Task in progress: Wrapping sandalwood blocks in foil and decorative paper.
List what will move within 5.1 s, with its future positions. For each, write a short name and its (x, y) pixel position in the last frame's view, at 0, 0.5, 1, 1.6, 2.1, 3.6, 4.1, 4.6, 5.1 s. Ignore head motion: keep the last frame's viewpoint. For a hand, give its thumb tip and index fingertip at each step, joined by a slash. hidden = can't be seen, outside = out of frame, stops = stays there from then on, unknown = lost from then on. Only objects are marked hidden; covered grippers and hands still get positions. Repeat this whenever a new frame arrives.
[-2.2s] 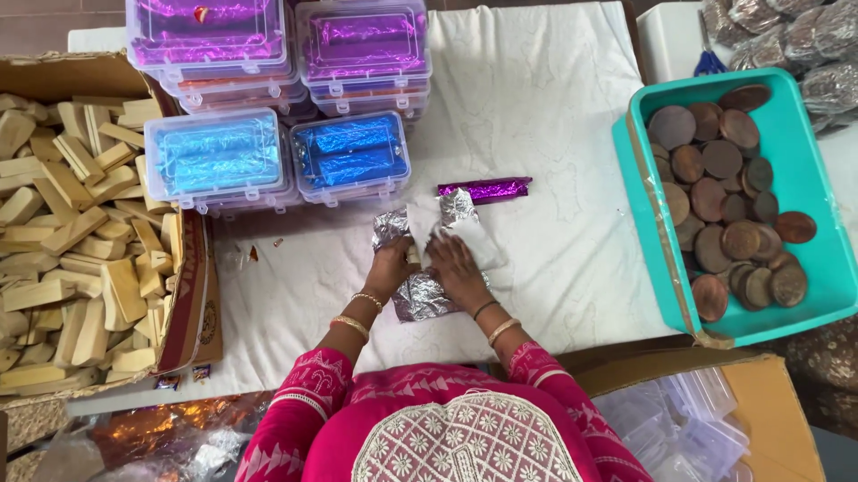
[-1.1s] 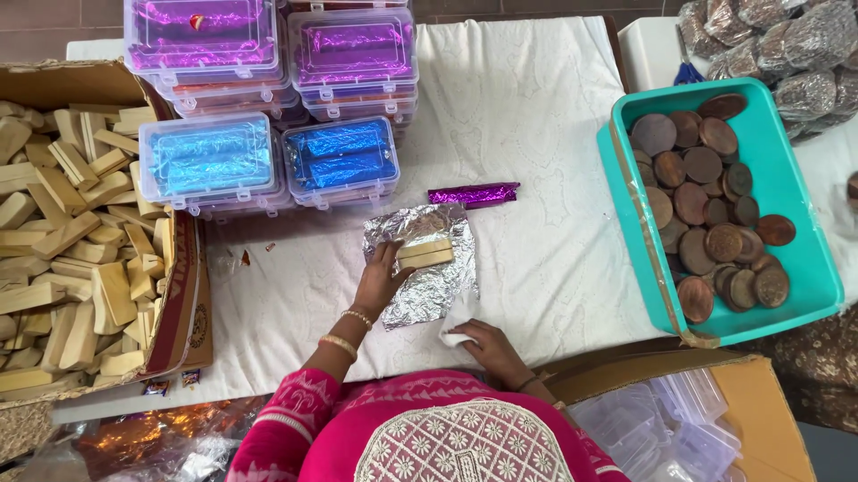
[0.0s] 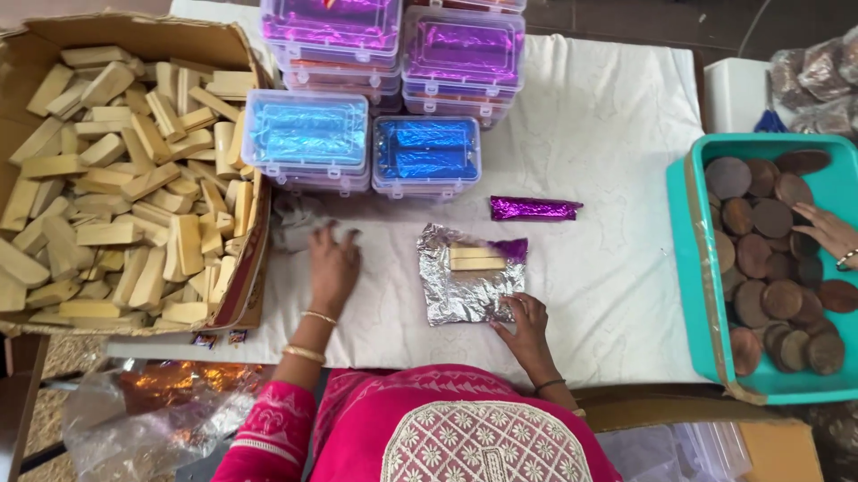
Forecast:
left hand: (356, 252)/(357, 231) (457, 277)/(466, 254) (454, 279)/(463, 256) (455, 280)/(461, 266) (458, 279)/(473, 265) (477, 281)/(478, 249) (470, 280)/(473, 250) (463, 276)/(463, 258) (442, 279)/(442, 268)
right hand: (494, 324)/(501, 300) (501, 310)/(499, 304) (501, 258)/(506, 227) (498, 272)/(492, 264) (500, 275)/(498, 268) (512, 281)/(513, 279) (493, 279)/(489, 247) stops

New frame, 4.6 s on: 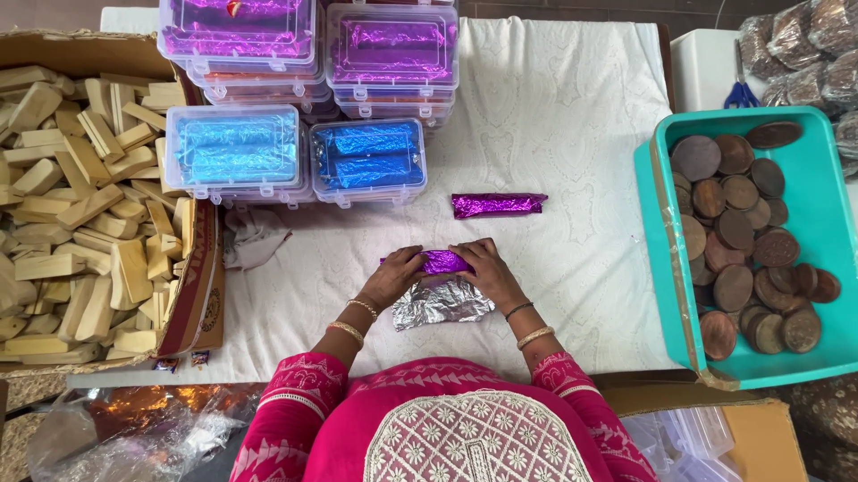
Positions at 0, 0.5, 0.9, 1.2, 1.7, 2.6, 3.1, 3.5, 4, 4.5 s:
left hand: (426, 275)/(425, 257) (405, 280)/(404, 269) (431, 276)/(429, 249) (429, 278)/(430, 254) (430, 282)/(431, 262) (422, 290)/(433, 268) (429, 292)/(433, 270) (432, 300)/(432, 272) (420, 265)/(418, 263) (431, 278)/(433, 271)
right hand: (456, 277)/(449, 246) (455, 278)/(449, 245) (457, 279)/(451, 246) (459, 282)/(455, 249) (462, 285)/(455, 259) (458, 296)/(463, 275) (460, 302)/(461, 292) (457, 276)/(462, 268) stops

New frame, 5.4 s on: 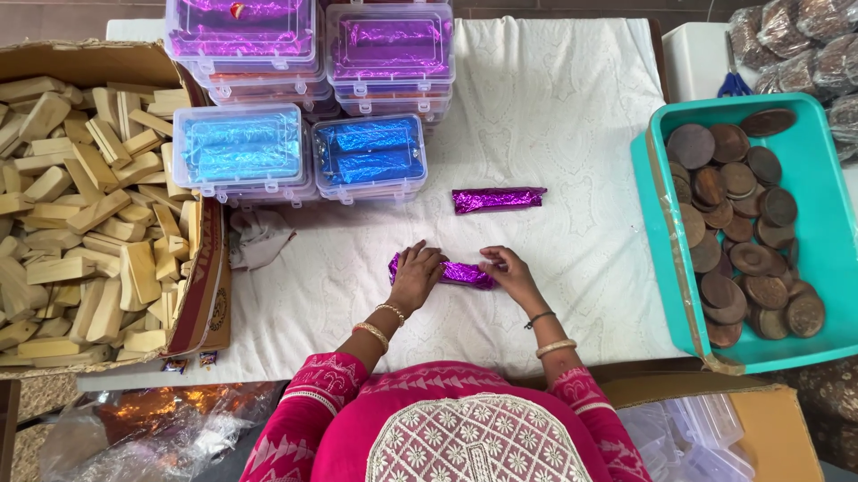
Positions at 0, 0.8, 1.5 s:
left hand: (442, 268)/(445, 259) (442, 269)/(443, 260) (438, 299)/(442, 281)
right hand: (480, 265)/(480, 254) (490, 260)/(489, 251) (465, 303)/(470, 288)

